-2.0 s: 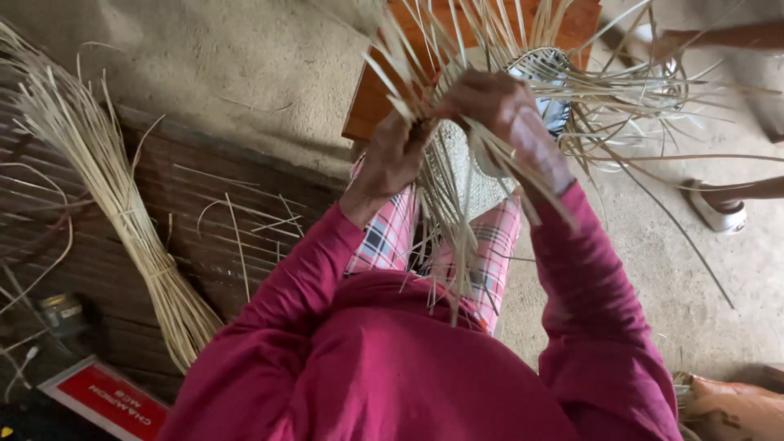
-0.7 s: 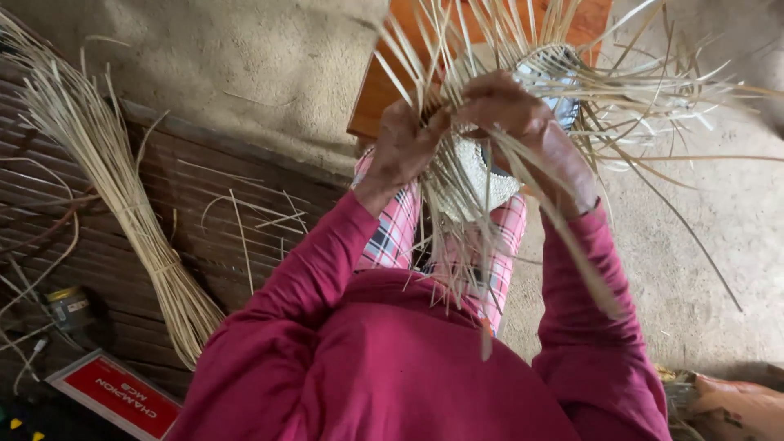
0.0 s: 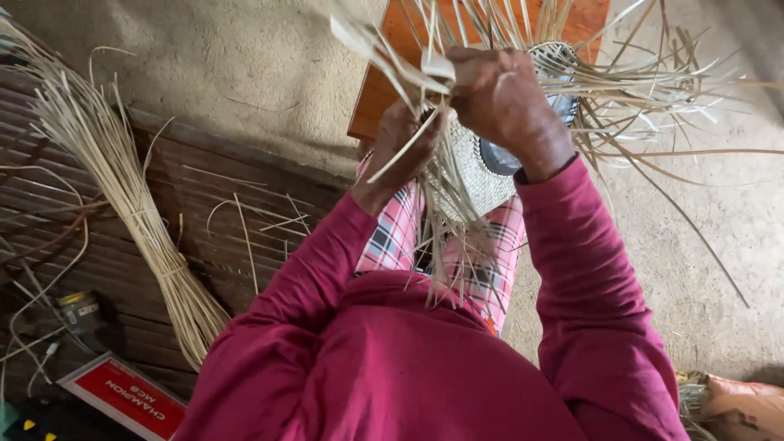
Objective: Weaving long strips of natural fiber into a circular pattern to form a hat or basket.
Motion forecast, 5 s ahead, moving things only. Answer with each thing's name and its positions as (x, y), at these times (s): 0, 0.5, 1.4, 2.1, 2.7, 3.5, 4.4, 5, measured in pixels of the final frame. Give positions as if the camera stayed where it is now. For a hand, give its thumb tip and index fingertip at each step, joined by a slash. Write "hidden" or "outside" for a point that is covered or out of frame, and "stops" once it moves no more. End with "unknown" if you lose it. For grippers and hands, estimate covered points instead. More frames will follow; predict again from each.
left hand: (436, 109)/(447, 99) (452, 113)/(451, 118) (457, 115)/(463, 73) (454, 103)/(454, 104) (460, 98)/(470, 86) (464, 97)/(458, 107) (472, 99)/(475, 99) (471, 102)/(472, 96)
right hand: (452, 70)/(450, 84) (462, 114)/(463, 110) (474, 76)/(463, 80) (479, 80)/(474, 84) (481, 94)/(490, 110) (486, 98)/(484, 111) (475, 77)/(481, 77) (508, 130)/(520, 116)

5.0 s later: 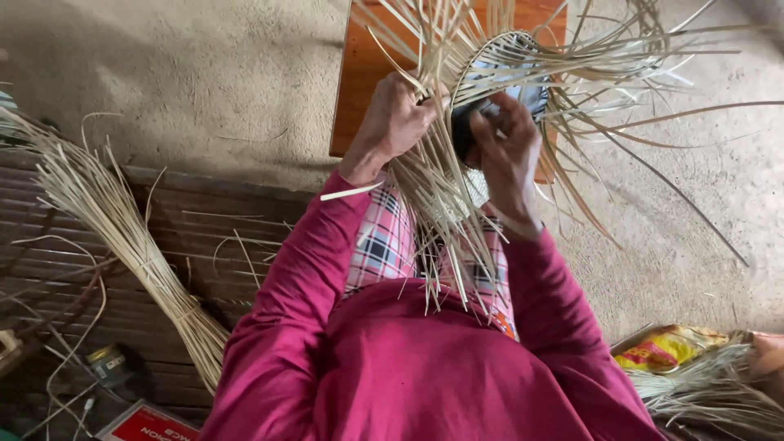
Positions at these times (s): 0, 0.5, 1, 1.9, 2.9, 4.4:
partly woven straw hat on a round form: (478, 120) (480, 119) (476, 118) (484, 119) (464, 116) (453, 127)
left hand: (437, 95)/(438, 90) (452, 103)/(445, 98) (442, 87)/(428, 93) (418, 90)/(433, 55) (352, 70)/(375, 36) (384, 138)/(385, 149)
right hand: (474, 117)/(485, 102) (480, 83)/(485, 92) (446, 103)/(434, 101) (453, 80)/(449, 77) (375, 189)/(367, 193) (430, 58)/(429, 67)

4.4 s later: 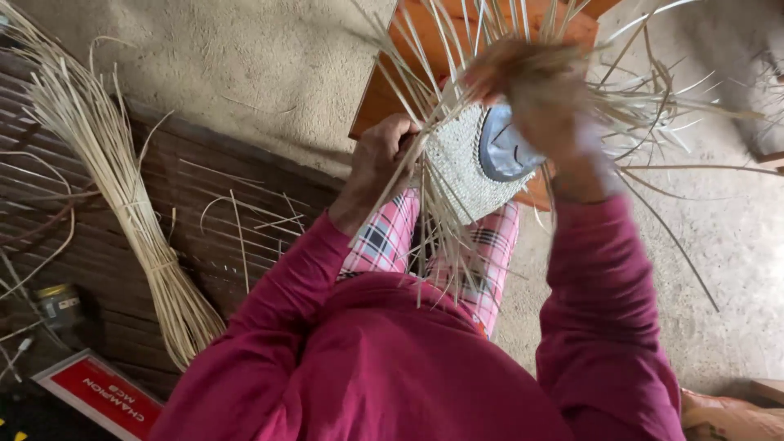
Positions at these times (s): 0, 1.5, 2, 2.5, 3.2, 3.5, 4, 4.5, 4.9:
left hand: (419, 135)/(416, 146) (417, 138)/(436, 127) (419, 127)/(420, 134) (429, 132)/(439, 112) (421, 130)/(445, 118) (425, 119)/(436, 117) (453, 119)/(448, 133) (446, 117)/(450, 89) (441, 103)/(438, 110)
right hand: (493, 68)/(490, 76) (413, 115)/(426, 117) (436, 93)/(440, 117) (439, 101)/(438, 112) (438, 102)/(443, 103) (450, 111)/(456, 119) (462, 121)/(465, 128) (451, 87)/(466, 92) (453, 109)/(463, 120)

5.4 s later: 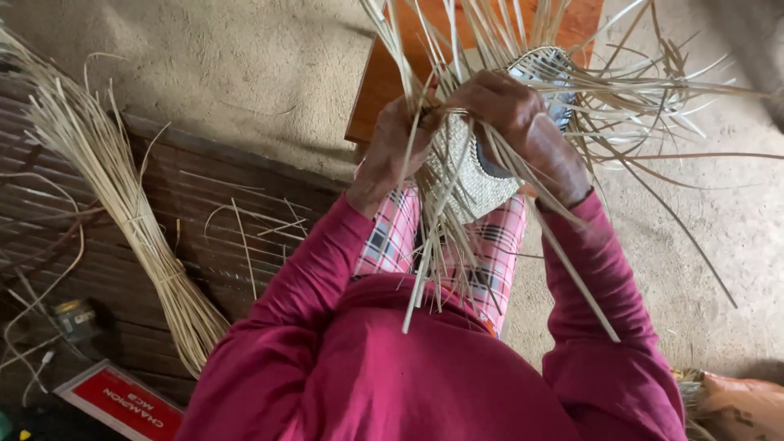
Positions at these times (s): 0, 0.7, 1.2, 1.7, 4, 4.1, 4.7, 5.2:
left hand: (445, 114)/(448, 110) (437, 118)/(433, 124) (419, 101)/(428, 82) (443, 108)/(427, 138) (423, 105)/(445, 91) (448, 110)/(445, 127) (446, 122)/(444, 110) (456, 114)/(459, 84)
right hand: (457, 109)/(451, 106) (448, 108)/(453, 108) (446, 108)/(453, 115) (479, 149)/(465, 121) (463, 117)/(464, 118) (462, 128)/(465, 123) (449, 102)/(451, 104) (453, 81)/(454, 88)

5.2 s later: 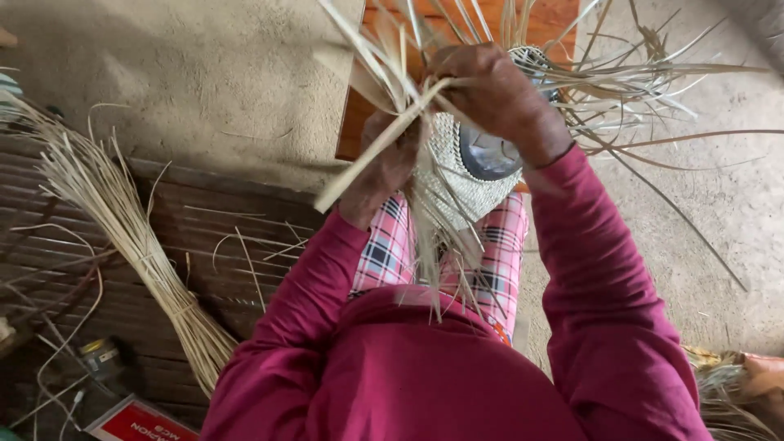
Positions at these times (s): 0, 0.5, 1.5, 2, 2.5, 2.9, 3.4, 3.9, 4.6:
left hand: (433, 122)/(432, 93) (436, 114)/(441, 116) (422, 94)/(419, 94) (438, 103)/(443, 107) (435, 130)/(430, 109) (434, 109)/(443, 93) (447, 101)/(445, 109) (453, 105)/(454, 101) (454, 102)/(451, 99)
right hand: (426, 90)/(428, 98) (432, 97)/(432, 104) (447, 103)/(449, 115) (436, 89)/(443, 83) (450, 99)/(455, 104) (457, 112)/(461, 122) (462, 81)/(465, 86) (476, 111)/(475, 128) (489, 118)/(491, 135)

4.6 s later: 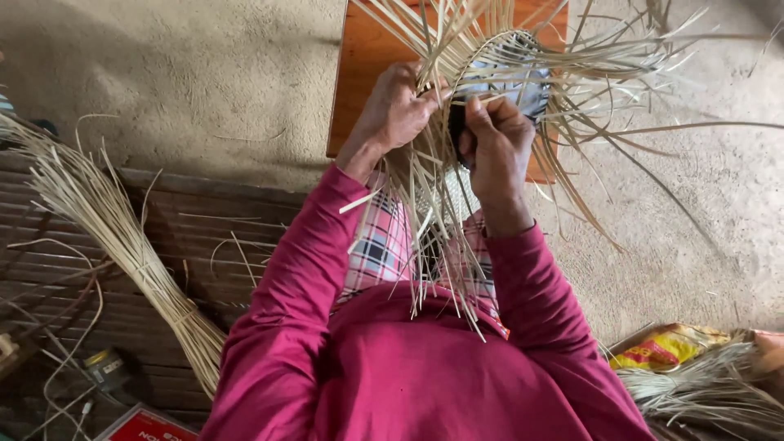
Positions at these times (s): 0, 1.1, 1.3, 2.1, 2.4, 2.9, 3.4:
partly woven straw hat on a round form: (475, 120) (476, 118) (477, 116) (463, 126) (471, 120) (463, 124) (459, 128)
left hand: (440, 90)/(437, 87) (445, 87)/(435, 90) (445, 89)/(434, 94) (441, 77)/(420, 14) (438, 93)/(425, 69) (391, 138)/(368, 148) (385, 140)/(379, 155)
right hand: (474, 103)/(478, 121) (454, 170)/(437, 200) (454, 134)/(450, 139) (460, 65)/(454, 75) (356, 159)/(354, 174) (377, 182)/(358, 188) (456, 113)/(447, 84)

